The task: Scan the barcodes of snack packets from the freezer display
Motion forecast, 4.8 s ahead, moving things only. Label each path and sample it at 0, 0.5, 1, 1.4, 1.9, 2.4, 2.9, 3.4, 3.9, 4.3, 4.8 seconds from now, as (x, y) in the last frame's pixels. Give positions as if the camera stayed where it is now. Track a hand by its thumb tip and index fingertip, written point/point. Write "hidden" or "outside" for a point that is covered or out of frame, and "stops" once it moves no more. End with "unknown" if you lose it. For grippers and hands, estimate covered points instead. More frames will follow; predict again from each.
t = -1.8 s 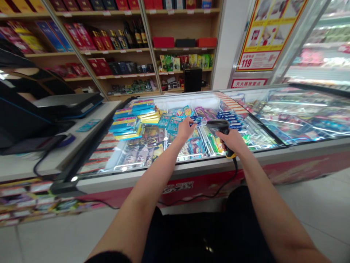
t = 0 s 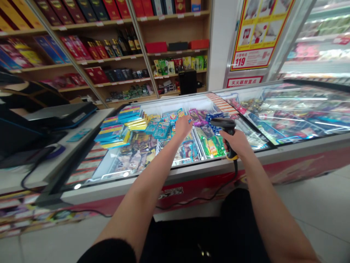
black and yellow barcode scanner: (227, 129) (203, 132) (205, 133) (205, 133) (209, 133) (243, 128) (255, 131) (237, 130) (208, 132) stops
dark blue snack packet: (182, 129) (184, 128) (184, 126) (184, 126) (186, 124) (214, 116) (220, 117) (216, 116) stops
dark blue snack packet: (182, 125) (182, 125) (182, 125) (182, 125) (182, 125) (182, 125) (182, 125) (182, 125) (182, 125) (186, 129) (187, 130)
left hand: (192, 121)/(193, 119) (183, 132)/(182, 130) (181, 129)/(181, 130) (181, 129)/(180, 129) (183, 127)/(184, 126) (211, 117)/(211, 116) (219, 119)/(218, 116) (201, 118)/(201, 117) (179, 128)/(179, 125) (186, 132)/(185, 129) (187, 134)/(183, 132)
right hand: (219, 132)/(224, 137) (195, 137)/(201, 139) (198, 138)/(203, 141) (199, 138)/(204, 141) (202, 138)/(208, 142) (234, 131)/(238, 135) (244, 133)/(250, 138) (229, 133)/(233, 138) (201, 136)/(206, 139) (197, 137)/(202, 139) (200, 137)/(205, 139)

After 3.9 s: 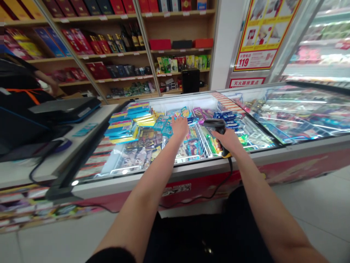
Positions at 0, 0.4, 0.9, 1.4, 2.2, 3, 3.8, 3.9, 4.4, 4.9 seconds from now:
black and yellow barcode scanner: (219, 129) (215, 130) (217, 130) (218, 130) (218, 131) (226, 131) (264, 128) (264, 128) (254, 127) (228, 128)
dark blue snack packet: (191, 123) (195, 126) (196, 127) (197, 127) (195, 125) (197, 122) (235, 116) (236, 116) (231, 116) hidden
left hand: (187, 125)/(186, 122) (194, 129)/(192, 126) (195, 131)/(191, 129) (195, 131)/(193, 128) (191, 128)/(192, 124) (195, 125)/(196, 121) (231, 120)/(231, 116) (233, 120)/(231, 116) (210, 114)/(210, 112) (191, 125)/(192, 123)
right hand: (211, 133)/(216, 136) (207, 134)/(212, 136) (210, 133)/(215, 136) (210, 134)/(215, 137) (211, 135)/(216, 140) (217, 134)/(223, 139) (252, 131)/(258, 136) (253, 132)/(258, 137) (243, 131)/(249, 135) (219, 132)/(225, 137)

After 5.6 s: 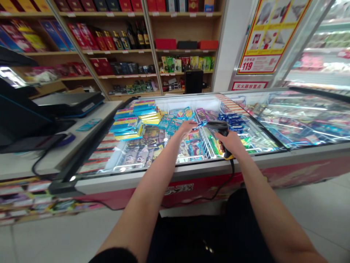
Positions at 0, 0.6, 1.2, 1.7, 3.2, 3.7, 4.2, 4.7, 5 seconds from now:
black and yellow barcode scanner: (222, 131) (224, 131) (225, 131) (224, 131) (256, 130) (274, 132) (261, 130) (217, 125) (198, 120)
dark blue snack packet: (200, 125) (199, 125) (199, 125) (200, 126) (230, 123) (244, 121) (234, 121) hidden hidden
left hand: (199, 126)/(197, 124) (196, 126)/(197, 124) (196, 127)/(197, 125) (197, 129)/(198, 128) (227, 127)/(228, 124) (241, 123)/(240, 121) (229, 121)/(227, 118) (184, 120)/(180, 116) (179, 122)/(172, 121)
right hand: (214, 135)/(219, 137) (216, 135)/(221, 139) (216, 136)/(222, 138) (216, 136)/(222, 140) (245, 134)/(250, 139) (262, 135)/(267, 140) (250, 133)/(254, 139) (209, 129)/(215, 134) (192, 121)/(197, 127)

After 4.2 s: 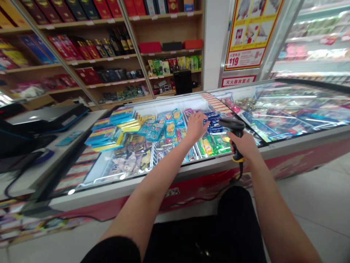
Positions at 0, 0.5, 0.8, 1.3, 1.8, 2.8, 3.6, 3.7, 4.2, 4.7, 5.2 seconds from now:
black and yellow barcode scanner: (236, 129) (192, 128) (174, 124) (177, 115) (179, 114) (178, 112) (175, 118) (176, 118) (176, 119) (185, 110) (201, 104)
teal snack packet: (155, 131) hidden hidden hidden hidden (161, 118) (162, 117) (162, 117) (162, 117) (167, 117) (178, 122)
left hand: (208, 122)/(207, 119) (165, 125)/(161, 121) (160, 127)/(154, 126) (168, 141)/(159, 125) (166, 126)/(156, 123) (155, 115)/(157, 116) (155, 114)/(156, 115) (155, 115)/(156, 115) (156, 115)/(156, 116) (161, 116)/(162, 116) unknown
right hand: (226, 133)/(231, 138) (185, 133)/(191, 137) (169, 126)/(173, 131) (174, 112)/(175, 117) (177, 111)/(178, 116) (175, 118)/(178, 118) (176, 126)/(179, 125) (176, 126)/(180, 125) (177, 126)/(181, 126) (182, 117)/(187, 117) (194, 108)/(199, 108)

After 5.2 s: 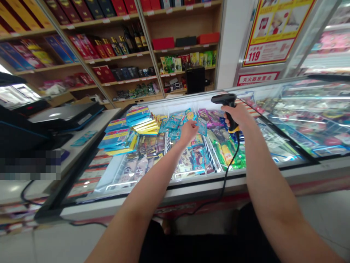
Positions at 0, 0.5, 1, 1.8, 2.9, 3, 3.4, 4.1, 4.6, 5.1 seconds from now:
black and yellow barcode scanner: (228, 105) (224, 106) (205, 115) (195, 122) (195, 122) (195, 122) (195, 121) (222, 108) (226, 107) (221, 109)
teal snack packet: (195, 124) (206, 130) (206, 130) (206, 130) (206, 130) (206, 130) (206, 130) (206, 130) hidden hidden
teal snack packet: hidden (177, 131) (178, 126) (176, 122) (177, 119) (177, 119) (177, 118) (199, 122) (205, 126) (205, 130)
right hand: (219, 110)/(226, 111) (217, 111)/(222, 113) (199, 121)/(205, 122) (191, 130)/(197, 130) (192, 131)/(199, 132) (193, 131)/(200, 132) (193, 130)/(199, 131) (213, 113)/(219, 115) (219, 111)/(223, 114) (214, 115)/(218, 116)

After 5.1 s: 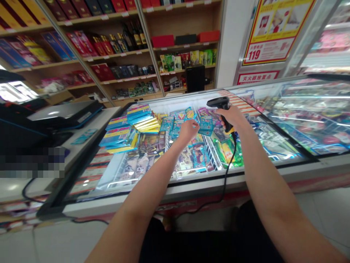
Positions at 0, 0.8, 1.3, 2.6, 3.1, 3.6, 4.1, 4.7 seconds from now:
black and yellow barcode scanner: (222, 107) (194, 123) (193, 123) (195, 122) (195, 122) (204, 116) (219, 108) (217, 108)
teal snack packet: (177, 127) (177, 127) (175, 126) (179, 116) (179, 116) (182, 116) (203, 120) (207, 124)
left hand: (198, 126)/(199, 127) (169, 124)/(165, 122) (171, 128)/(163, 124) (171, 119)/(172, 118) (171, 119)/(172, 118) (176, 120)/(176, 120) (200, 125)/(197, 124) (202, 129)/(202, 129)
right hand: (215, 113)/(220, 114) (191, 131)/(199, 131) (191, 132)/(198, 132) (193, 131)/(200, 133) (193, 131)/(200, 133) (198, 122)/(204, 123) (211, 112)/(216, 114) (210, 112)/(214, 115)

